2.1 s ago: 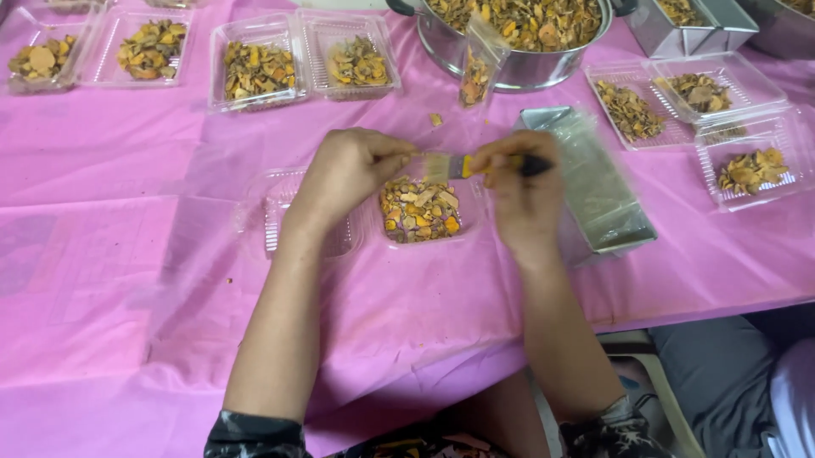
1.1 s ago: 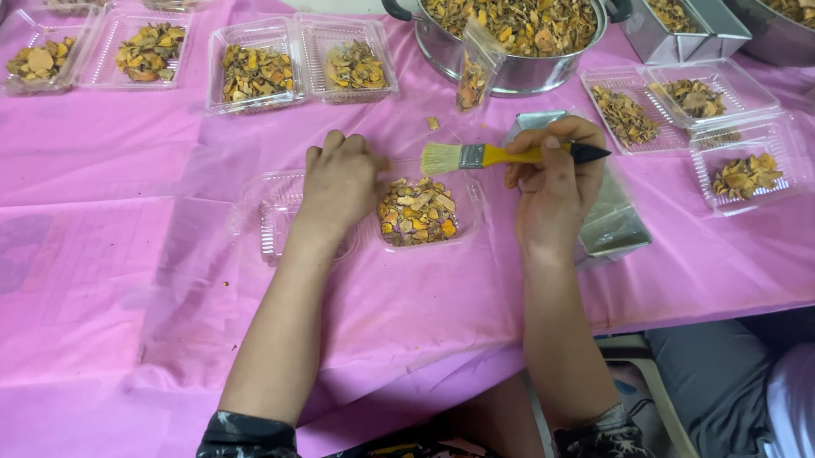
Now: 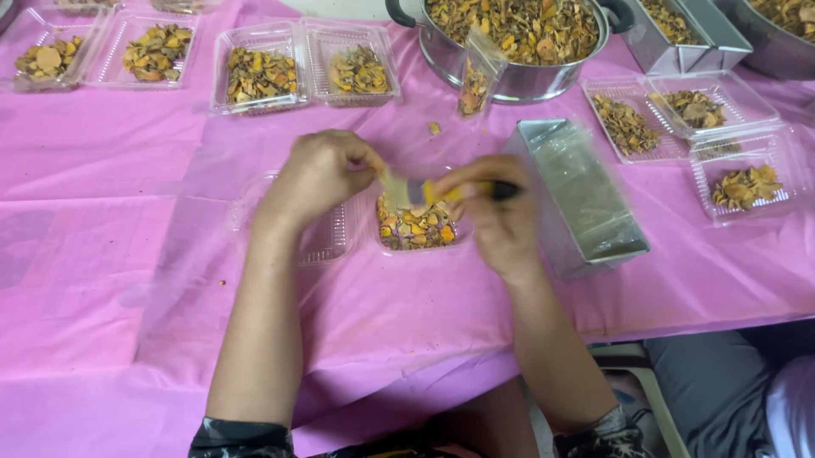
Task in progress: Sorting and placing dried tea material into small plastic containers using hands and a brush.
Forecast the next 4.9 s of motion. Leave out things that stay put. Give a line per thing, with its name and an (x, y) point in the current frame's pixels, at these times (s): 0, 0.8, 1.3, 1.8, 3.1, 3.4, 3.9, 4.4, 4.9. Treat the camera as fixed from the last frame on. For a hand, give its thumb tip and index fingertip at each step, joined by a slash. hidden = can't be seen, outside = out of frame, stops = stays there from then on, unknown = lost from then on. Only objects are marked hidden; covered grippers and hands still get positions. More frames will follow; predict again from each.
yellow-handled paintbrush: (446, 191) (513, 155) (487, 181) (476, 189) (490, 179) (488, 196) (502, 185) (515, 181) (473, 191)
dried turmeric slice: (381, 172) (279, 252) (279, 252) (279, 252) hidden hidden hidden hidden hidden
dried turmeric slice: hidden (423, 167) (407, 138) (413, 147) hidden hidden hidden hidden hidden
left hand: (371, 177)/(375, 171) (417, 183)/(415, 181) (400, 150)/(411, 146) (408, 170)/(412, 158) (406, 164)/(415, 155) (408, 172)/(414, 161) (327, 216)/(308, 211) (403, 219)/(395, 213) (401, 168)/(408, 160)
right hand: (473, 181)/(471, 175) (557, 153)/(557, 146) (539, 164)/(534, 160) (522, 169)/(510, 173) (551, 162)/(536, 161) (553, 159)/(532, 166) (563, 144)/(544, 149) (580, 143)/(559, 149) (518, 170)/(485, 185)

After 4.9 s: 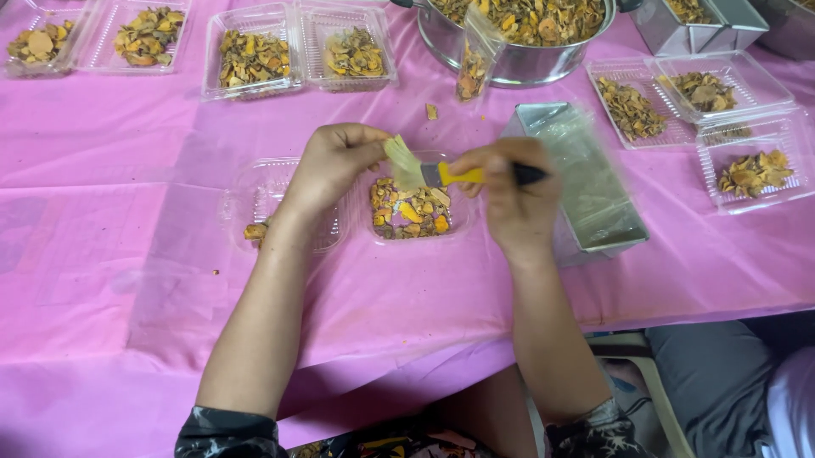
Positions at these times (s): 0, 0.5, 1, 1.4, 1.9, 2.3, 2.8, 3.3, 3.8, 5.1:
yellow-handled paintbrush: (463, 173) (493, 155) (497, 159) (492, 162) (501, 157) (501, 161) (484, 145) (492, 127) (474, 132) (488, 154)
dried turmeric slice: (386, 144) (393, 162) hidden hidden hidden hidden hidden hidden hidden hidden
dried turmeric slice: hidden hidden hidden hidden (400, 159) (396, 176) (390, 150) (383, 132) (382, 134) hidden
left hand: (394, 151)/(401, 143) (388, 165)/(396, 155) (360, 205)/(367, 202) (385, 209)/(377, 204) (392, 168)/(395, 169) (398, 179)/(400, 177) (388, 155)/(395, 159) (373, 137)/(384, 140) (374, 140)/(385, 142) (378, 198)/(378, 205)
right hand: (508, 150)/(476, 168) (545, 141)/(510, 150) (542, 123)/(522, 135) (532, 122)/(517, 132) (559, 123)/(536, 132) (552, 120)/(529, 134) (553, 131)/(532, 132) (549, 130)/(535, 127) (524, 138)/(509, 138) (525, 128)/(508, 140)

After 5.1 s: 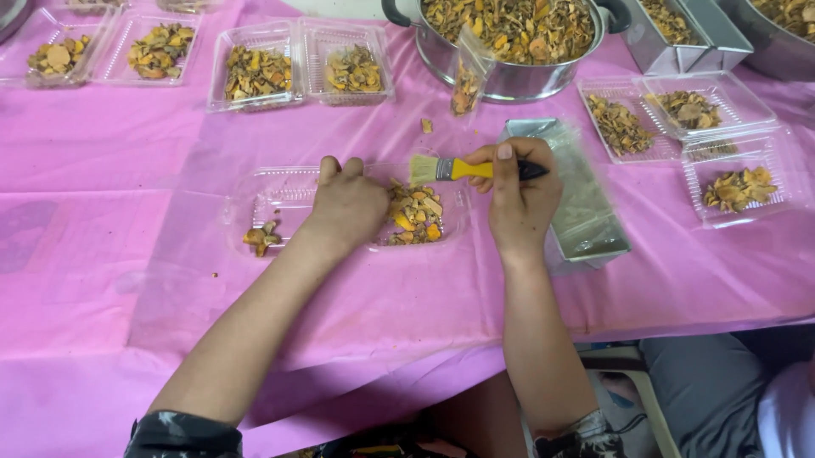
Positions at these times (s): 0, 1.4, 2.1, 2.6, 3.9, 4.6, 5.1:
yellow-handled paintbrush: (476, 169) (460, 185) (473, 178) (477, 162) (480, 168) (480, 147) (455, 184)
small yellow turmeric slice: hidden (338, 151) (310, 221) stops
long pointed turmeric slice: hidden hidden hidden (395, 176) (260, 217) stops
dried turmeric slice: hidden hidden hidden hidden hidden (380, 154) (361, 156)
left hand: (374, 209)/(375, 215) (332, 164)/(337, 137) (376, 192)/(374, 193) (393, 178)/(396, 171) (394, 204)/(387, 200) (385, 158)/(388, 159) (362, 166)/(362, 165)
right hand: (511, 145)/(496, 156) (515, 167)/(487, 175) (531, 152)/(505, 159) (546, 150)/(514, 156) (526, 119)/(504, 138) (532, 139)/(500, 150) (495, 148)/(466, 174)

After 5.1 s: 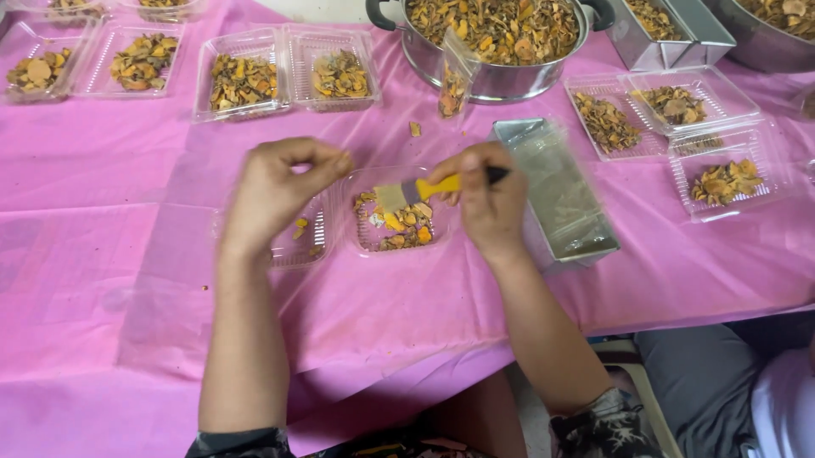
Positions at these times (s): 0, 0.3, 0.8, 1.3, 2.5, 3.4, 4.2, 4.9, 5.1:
yellow-handled paintbrush: (439, 186) (464, 171) (464, 161) (421, 201) (456, 172) (458, 161) (451, 165) (460, 170) (435, 172)
small round turmeric slice: hidden hidden hidden (374, 155) (301, 217) hidden hidden hidden hidden
left hand: (346, 170)/(347, 168) (361, 202)/(358, 190) (380, 195)/(382, 191) (376, 160)/(377, 147) (388, 219)/(383, 208) (374, 158)/(383, 155) (318, 198)/(304, 192) (378, 205)/(376, 206) (373, 168)/(374, 166)
right hand: (478, 149)/(451, 175) (520, 135)/(494, 150) (521, 135)/(495, 143) (444, 172)/(433, 188) (496, 138)/(479, 151) (512, 149)/(475, 159) (508, 134)/(483, 149) (512, 134)/(487, 149) (496, 154)/(467, 169)

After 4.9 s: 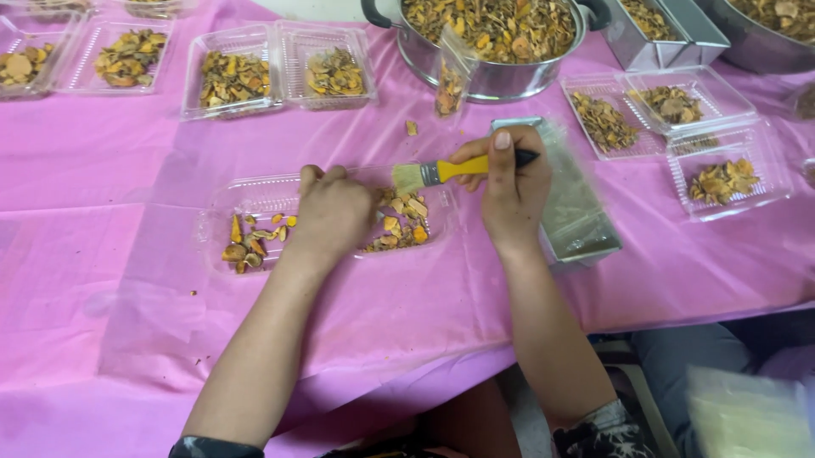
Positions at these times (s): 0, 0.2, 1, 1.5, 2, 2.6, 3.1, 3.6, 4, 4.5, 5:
yellow-handled paintbrush: (461, 168) (438, 169) (441, 191) (500, 277) (537, 311) (405, 245) stops
stack of clear plastic bags: (749, 415) (749, 415) (749, 415) (749, 415) (749, 415) (749, 415) (749, 415) outside (656, 401) (661, 143) (606, 169)
left hand: (374, 207)/(372, 207) (368, 168)/(370, 166) (369, 198)/(372, 189) (372, 218)/(370, 214) (427, 269)/(422, 240) (615, 450)/(614, 451) outside/(658, 357) outside (592, 370)/(613, 327) (460, 275)/(449, 226) (379, 151)/(372, 123)
right hand: (514, 131)/(487, 146) (498, 150)/(467, 167) (461, 190)/(454, 198) (543, 285)/(527, 281) (577, 318)/(561, 310) (410, 274)/(404, 230) (731, 221)/(734, 200) outside (644, 395)/(637, 311) (678, 149)/(689, 81) (481, 162)/(507, 123)

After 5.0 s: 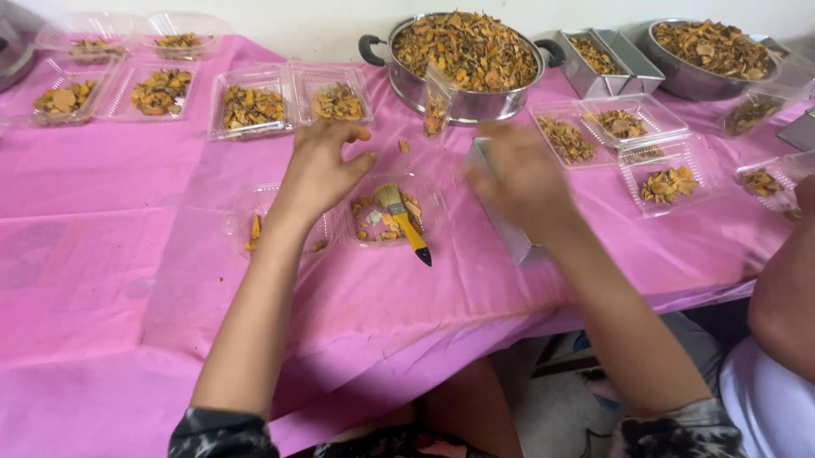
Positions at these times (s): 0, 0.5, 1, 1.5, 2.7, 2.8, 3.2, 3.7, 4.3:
yellow-handled paintbrush: (405, 224) (405, 224) (417, 110) (424, 109) (428, 121) (431, 117) (419, 130) (416, 128) (422, 134)
stack of clear plastic bags: (551, 158) (528, 179) stops
dried turmeric slice: hidden hidden (365, 173) (355, 153) hidden hidden hidden hidden hidden
long orange turmeric slice: hidden hidden hidden hidden hidden (404, 194) (355, 138) (361, 155) hidden
left hand: (377, 157)/(371, 136) (368, 198)/(359, 193) (364, 177)/(366, 177) (359, 153)/(361, 145) (403, 212)/(398, 210) (409, 196)/(392, 203) (348, 149)/(359, 148) (369, 161)/(374, 151) (355, 205)/(354, 189)
right hand: (460, 166)/(479, 133) (433, 231)/(413, 212) (455, 96)/(441, 96) (481, 122)/(460, 113) (449, 115)/(441, 118) (460, 115)/(447, 116) (461, 135)/(431, 145) (453, 134)/(438, 138) (452, 120)/(440, 132)

